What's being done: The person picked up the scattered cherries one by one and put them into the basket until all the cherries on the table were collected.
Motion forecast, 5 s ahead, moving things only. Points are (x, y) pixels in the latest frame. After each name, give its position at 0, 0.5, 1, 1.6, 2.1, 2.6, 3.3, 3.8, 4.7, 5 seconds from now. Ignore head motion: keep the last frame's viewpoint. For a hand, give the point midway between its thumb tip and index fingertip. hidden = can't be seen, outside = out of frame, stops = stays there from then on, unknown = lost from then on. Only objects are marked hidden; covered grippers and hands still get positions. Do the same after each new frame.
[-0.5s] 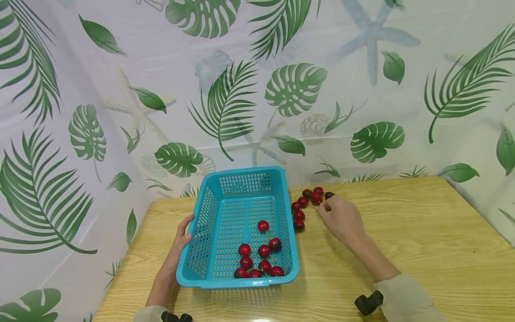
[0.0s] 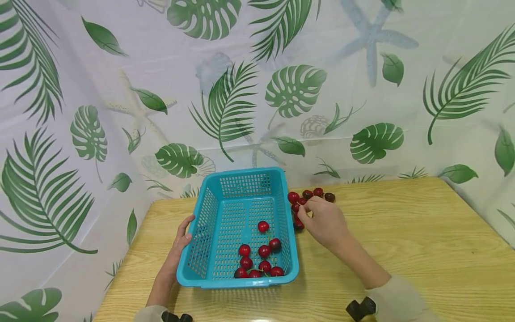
red cherry: (293, 197) (261, 213) (252, 227) hidden hidden hidden (266, 236) stops
right hand: (307, 209) (280, 221) (272, 230) (275, 239) (272, 238) (265, 231) (275, 220) (307, 206) (330, 213) (326, 220)

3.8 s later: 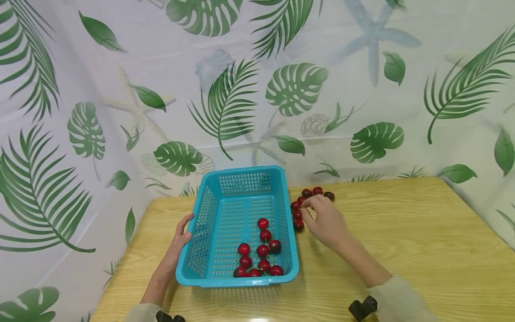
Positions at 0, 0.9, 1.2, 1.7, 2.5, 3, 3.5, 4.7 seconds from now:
dark red cherry: (299, 225) (299, 225) (299, 225) (299, 225) hidden hidden (317, 226) (285, 211)
right hand: (307, 205) (330, 212) (326, 219) (308, 216) (309, 214) (321, 217) (319, 213) (289, 198)

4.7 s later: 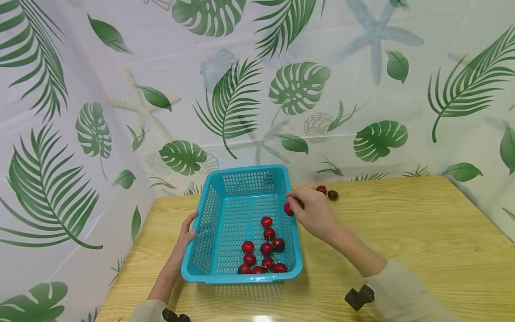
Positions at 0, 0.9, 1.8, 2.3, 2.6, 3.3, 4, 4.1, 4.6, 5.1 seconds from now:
dark red cherry: (288, 208) hidden (253, 257) stops
right hand: (292, 196) (259, 236) (263, 242) (272, 240) (272, 242) (263, 245) (261, 245) (261, 244) (262, 224) (300, 198)

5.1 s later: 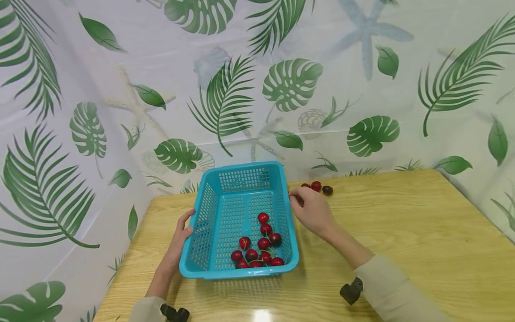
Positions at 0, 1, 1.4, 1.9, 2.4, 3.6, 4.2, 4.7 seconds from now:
red cherry: (300, 204) (300, 204) (300, 204) (301, 203) (306, 192) (250, 199) (250, 229) (248, 232)
right hand: (295, 194) (325, 198) (314, 198) (315, 202) (317, 193) (267, 199) (262, 221) (266, 226)

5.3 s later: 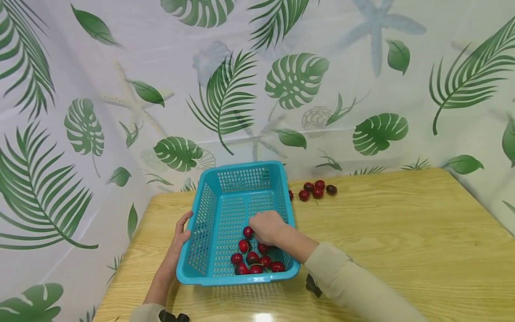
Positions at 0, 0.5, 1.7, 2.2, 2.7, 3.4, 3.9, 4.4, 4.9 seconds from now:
red cherry: (291, 195) (291, 195) (291, 195) (291, 195) (291, 195) (291, 195) (296, 193) (301, 191) (296, 179)
right hand: (265, 227) (265, 227) (283, 188) (314, 181) (303, 194) (302, 198) (305, 194) (309, 189) (306, 179)

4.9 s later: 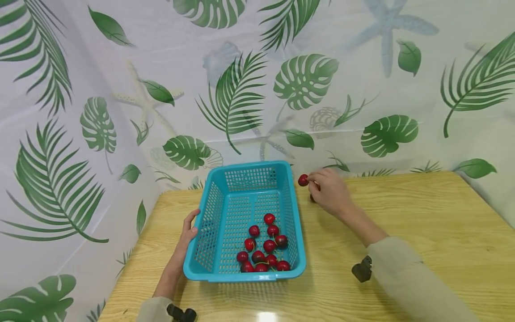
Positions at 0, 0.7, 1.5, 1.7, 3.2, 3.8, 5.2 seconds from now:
red cherry: (303, 180) (257, 205) (248, 215) (251, 213) (258, 215) hidden (258, 217)
right hand: (313, 179) (270, 203) (261, 219) (262, 220) (260, 226) (261, 217) (298, 188)

